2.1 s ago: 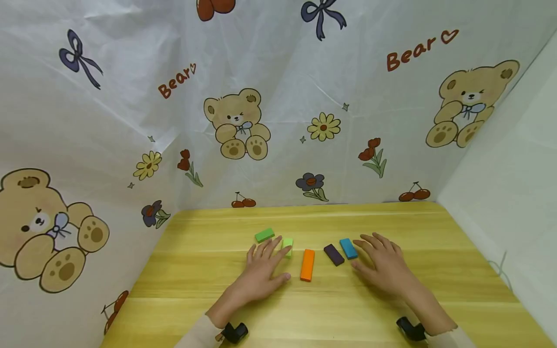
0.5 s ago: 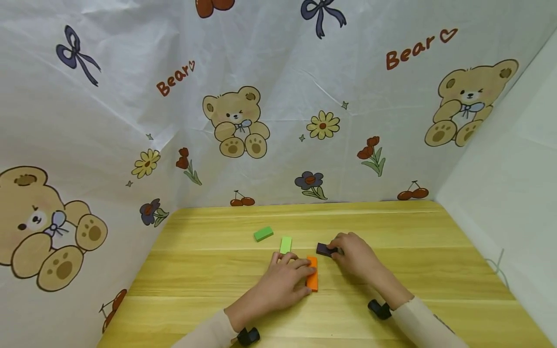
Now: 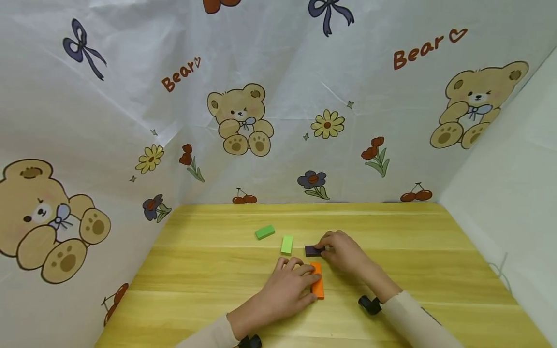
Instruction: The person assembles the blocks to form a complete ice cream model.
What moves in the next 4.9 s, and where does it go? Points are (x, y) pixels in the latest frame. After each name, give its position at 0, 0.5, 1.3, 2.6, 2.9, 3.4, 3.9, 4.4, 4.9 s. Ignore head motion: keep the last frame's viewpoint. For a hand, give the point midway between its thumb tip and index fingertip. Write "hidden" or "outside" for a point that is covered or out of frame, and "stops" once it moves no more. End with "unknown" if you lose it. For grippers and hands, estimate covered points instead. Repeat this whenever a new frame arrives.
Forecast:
left hand: (324, 289) (324, 290) (324, 290) (322, 291) (322, 292) (308, 267) (292, 250) stops
right hand: (323, 252) (323, 253) (323, 260) (321, 267) stops

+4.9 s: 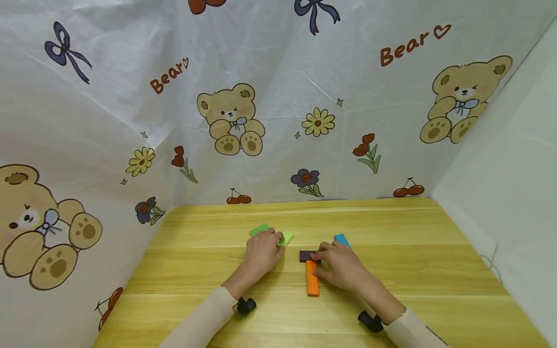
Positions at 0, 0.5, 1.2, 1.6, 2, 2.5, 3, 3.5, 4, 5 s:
light lime green block: (285, 240) (295, 238) (308, 240) (309, 239) (309, 241) (309, 244) stops
left hand: (287, 245) (293, 242) (306, 242) (307, 241) (307, 241) (307, 245) (307, 246) (307, 248) (308, 248) (265, 232)

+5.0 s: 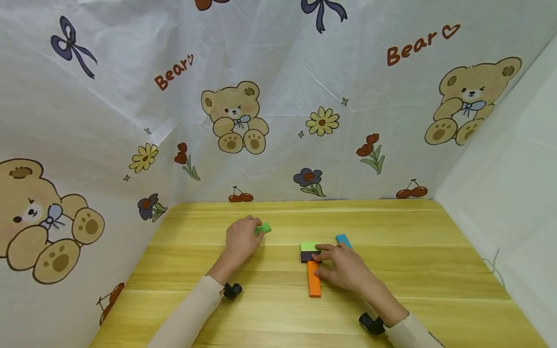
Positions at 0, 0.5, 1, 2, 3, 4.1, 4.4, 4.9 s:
green block: (262, 229) (263, 229) (262, 230) (268, 229) (288, 228) (309, 230) stops
left hand: (267, 230) (261, 233) (261, 234) (267, 232) (287, 229) (308, 232) stops

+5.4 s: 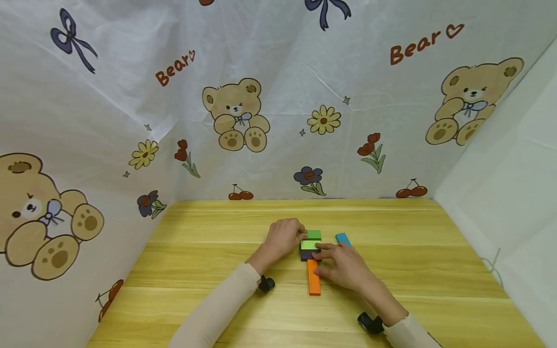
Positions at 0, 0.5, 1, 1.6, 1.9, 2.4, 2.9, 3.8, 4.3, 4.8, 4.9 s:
blue block: (344, 241) (344, 241) (344, 241) (344, 241) (344, 241) (344, 241) (343, 240) (344, 238) (335, 232) (324, 224) (320, 222)
left hand: (311, 236) (310, 237) (310, 241) (316, 257) stops

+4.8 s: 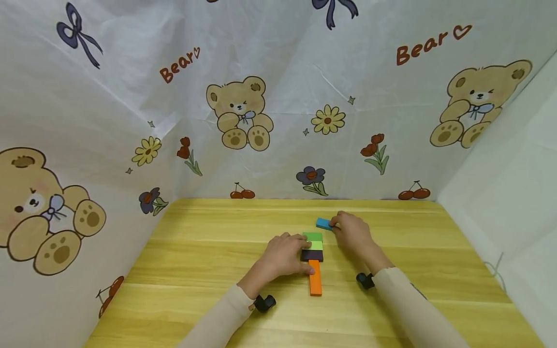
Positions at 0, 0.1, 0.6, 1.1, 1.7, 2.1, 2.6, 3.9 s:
blue block: (326, 224) (322, 223) (313, 220) (312, 222) (312, 226) stops
right hand: (335, 228) (332, 227) (323, 224) (322, 226) (321, 229) stops

